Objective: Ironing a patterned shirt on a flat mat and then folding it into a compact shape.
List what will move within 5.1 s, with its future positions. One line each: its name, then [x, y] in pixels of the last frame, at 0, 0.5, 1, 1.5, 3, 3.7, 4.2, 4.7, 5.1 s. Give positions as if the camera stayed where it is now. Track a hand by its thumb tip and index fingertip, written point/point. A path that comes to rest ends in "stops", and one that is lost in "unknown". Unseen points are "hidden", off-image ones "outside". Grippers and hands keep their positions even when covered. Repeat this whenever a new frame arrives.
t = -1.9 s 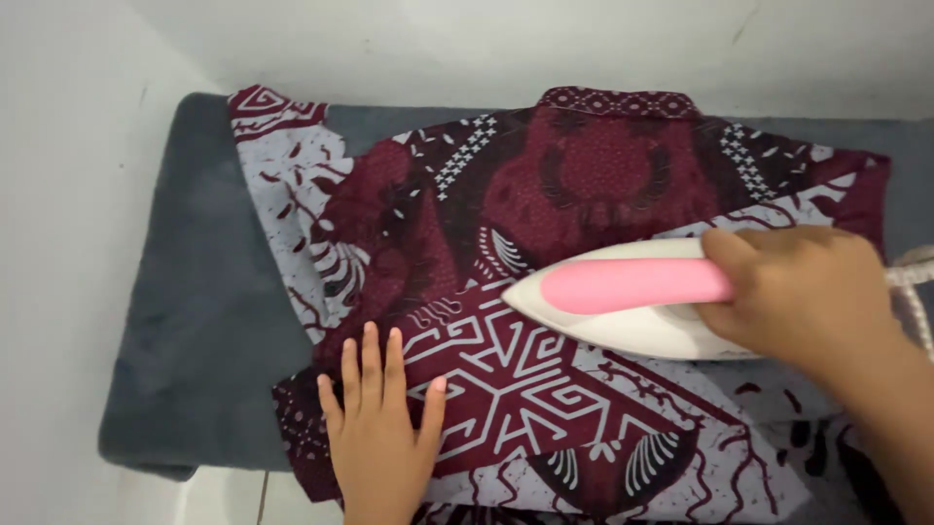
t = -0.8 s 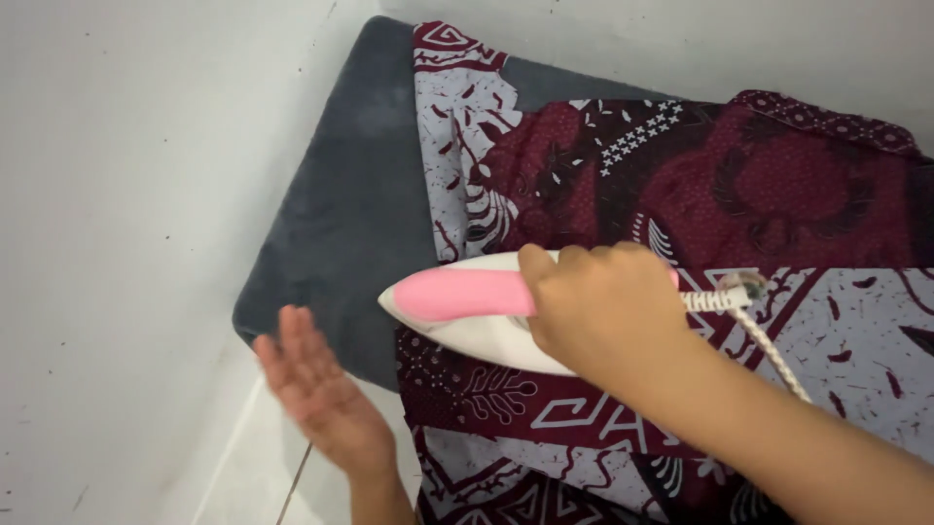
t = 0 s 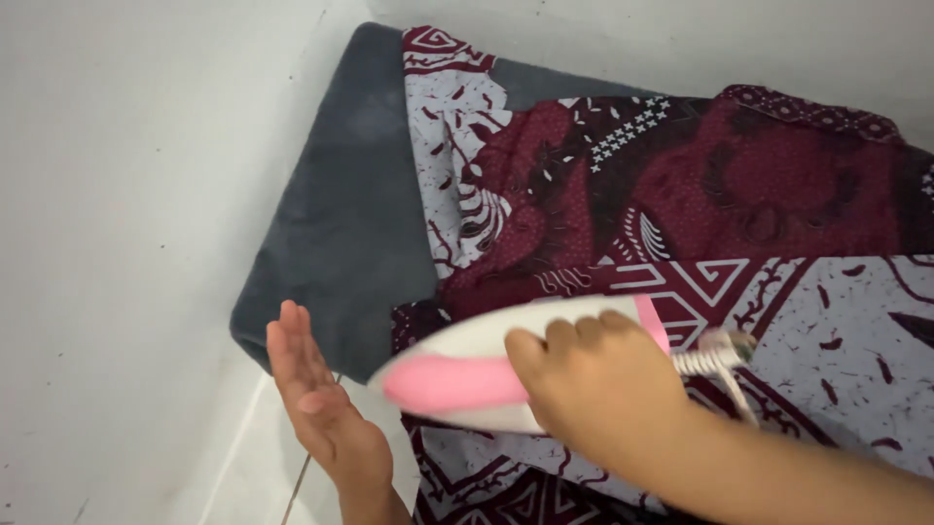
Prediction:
pink and white iron: [522, 367] [720, 426] outside outside hidden outside outside outside outside
left hand: [304, 400]/[270, 329] [464, 351]/[455, 285] [569, 368]/[566, 313] [561, 365]/[559, 306] [627, 388]/[636, 319] outside/[933, 478] [804, 470]/[836, 401] [584, 317]/[578, 278] [488, 292]/[479, 265]
right hand: [555, 366]/[550, 368] [744, 431]/[753, 435] outside outside unknown

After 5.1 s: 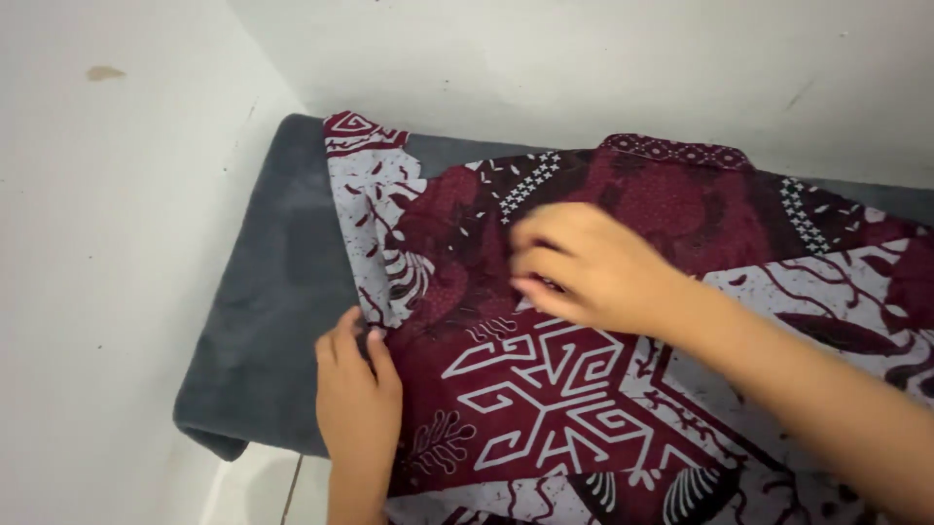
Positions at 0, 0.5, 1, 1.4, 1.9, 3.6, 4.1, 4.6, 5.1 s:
maroon patterned batik shirt: [628, 357] [621, 364] [625, 371] [622, 366] [620, 366] [633, 391] [609, 385] stops
left hand: [377, 337]/[368, 315] [384, 341]/[373, 349] [383, 349]/[376, 335] [380, 360]/[381, 353] [381, 370]/[389, 348] [367, 398]/[384, 353] [371, 390]/[385, 358] [662, 454]/[672, 404] outside
right hand: [514, 284]/[520, 271] [362, 299]/[350, 310] [441, 201]/[414, 162] [539, 101]/[532, 120] [549, 233]/[501, 208] outside/[914, 484] outside outside outside

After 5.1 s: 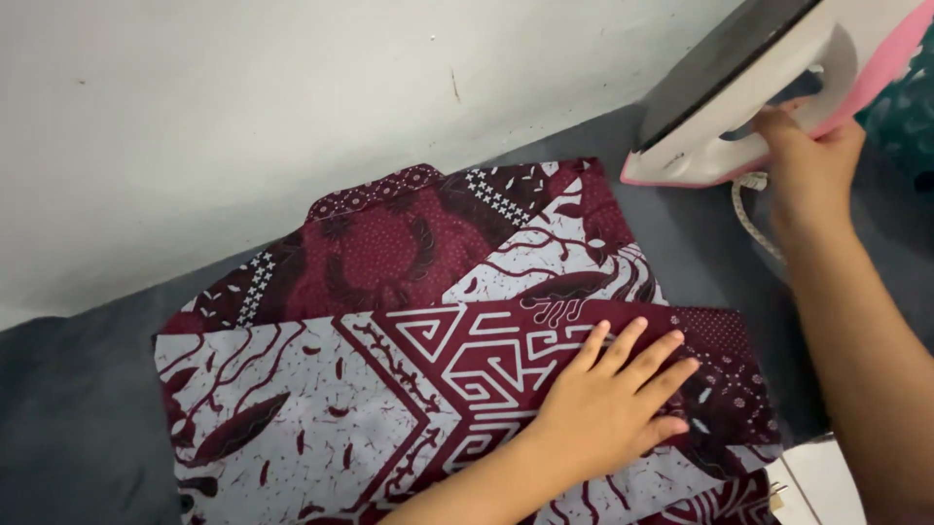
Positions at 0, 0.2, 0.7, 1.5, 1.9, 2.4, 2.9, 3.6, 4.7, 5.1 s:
pink and white iron: [773, 90] [783, 94] [774, 346] [644, 306] [597, 343] [521, 341] [355, 372] [155, 410] [113, 402] [91, 485]
left hand: [687, 430]/[695, 358] [683, 425]/[689, 353] [656, 391]/[623, 321] [583, 364]/[541, 308] [468, 365]/[424, 320] [347, 384]/[303, 336] [176, 419]/[155, 368] [11, 446]/[24, 395] outside/[5, 415] outside/[98, 407]
right hand: [761, 116]/[775, 119] [785, 103]/[794, 115] [835, 379]/[870, 303] [704, 274]/[702, 220] [646, 304]/[683, 297] [583, 300]/[620, 279] [449, 319]/[498, 298] [143, 382]/[216, 342] [68, 403]/[148, 348] [99, 477]/[176, 417]

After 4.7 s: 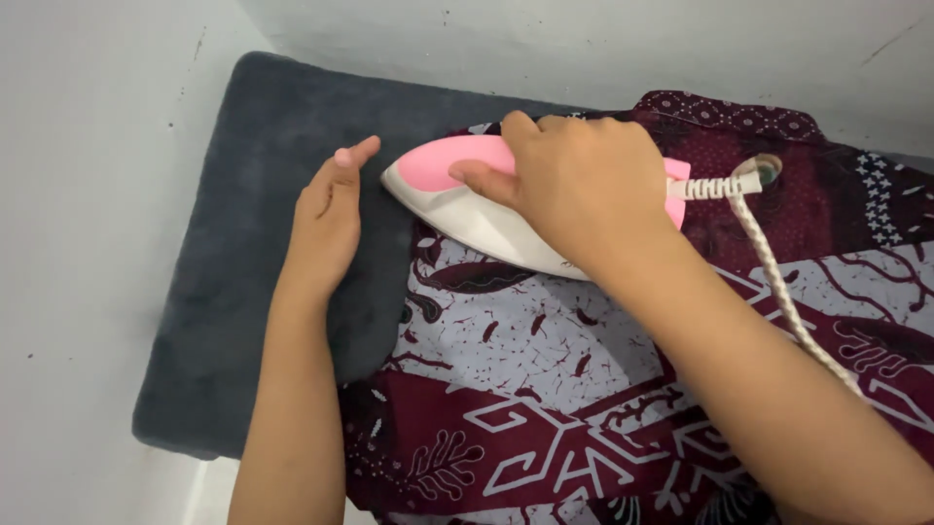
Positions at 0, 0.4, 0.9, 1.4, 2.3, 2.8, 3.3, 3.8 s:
pink and white iron: [528, 201] [534, 271] [554, 348] [544, 363] [523, 277] [513, 166] [538, 210] [527, 159]
left hand: [343, 151]/[376, 142] [385, 174]/[433, 183] [413, 196]/[442, 201] [409, 197]/[441, 201] [343, 153]/[359, 124] [365, 157]/[343, 105] [378, 178]/[376, 161] [408, 192]/[402, 179]
right hand: [459, 172]/[543, 165] [468, 256]/[551, 249] [487, 353]/[566, 343] [473, 373]/[556, 358] [454, 274]/[531, 251] [444, 123]/[531, 119] [472, 164]/[555, 168] [460, 102]/[544, 107]

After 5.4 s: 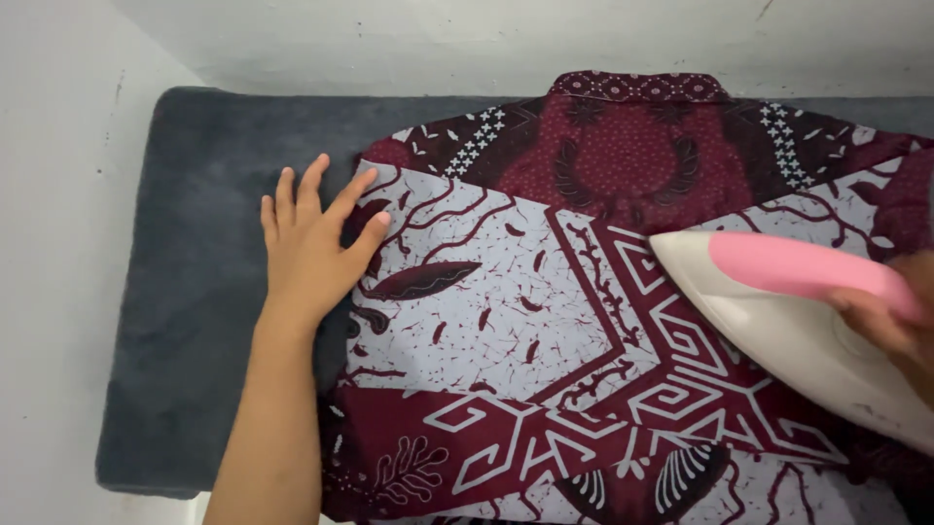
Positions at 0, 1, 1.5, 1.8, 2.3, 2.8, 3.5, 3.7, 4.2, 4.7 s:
pink and white iron: hidden [533, 186] [530, 208] [505, 158] [543, 275] [597, 333] [769, 431] [764, 418] [715, 319] [646, 322]
left hand: [383, 216]/[376, 175] [369, 210]/[362, 167] [313, 182]/[326, 141] [302, 176]/[317, 137] [373, 217]/[372, 189] [371, 215]/[368, 190] [357, 213]/[352, 190] [354, 215]/[350, 190] [504, 260]/[488, 205] [462, 246]/[435, 185]

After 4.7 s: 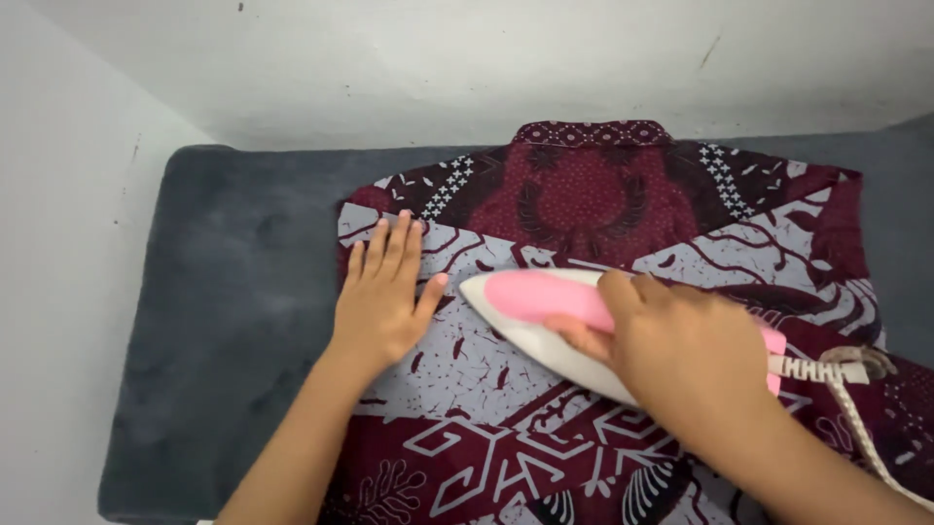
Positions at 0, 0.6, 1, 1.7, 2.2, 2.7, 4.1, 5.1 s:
pink and white iron: [610, 332] [490, 262] [455, 263] [443, 283] [453, 361] [466, 357] [519, 293] [776, 337]
left hand: [444, 276]/[417, 222] [327, 246]/[330, 208] [295, 237]/[301, 193] [317, 237]/[336, 218] [340, 247]/[359, 234] [318, 233]/[329, 212] [337, 253]/[335, 217] [346, 249]/[343, 218]
right hand: [552, 320]/[630, 319] [425, 234]/[502, 232] [395, 244]/[471, 230] [370, 276]/[447, 248] [383, 374]/[455, 348] [400, 375]/[475, 345] [462, 267]/[534, 265] [773, 315]/[855, 318]

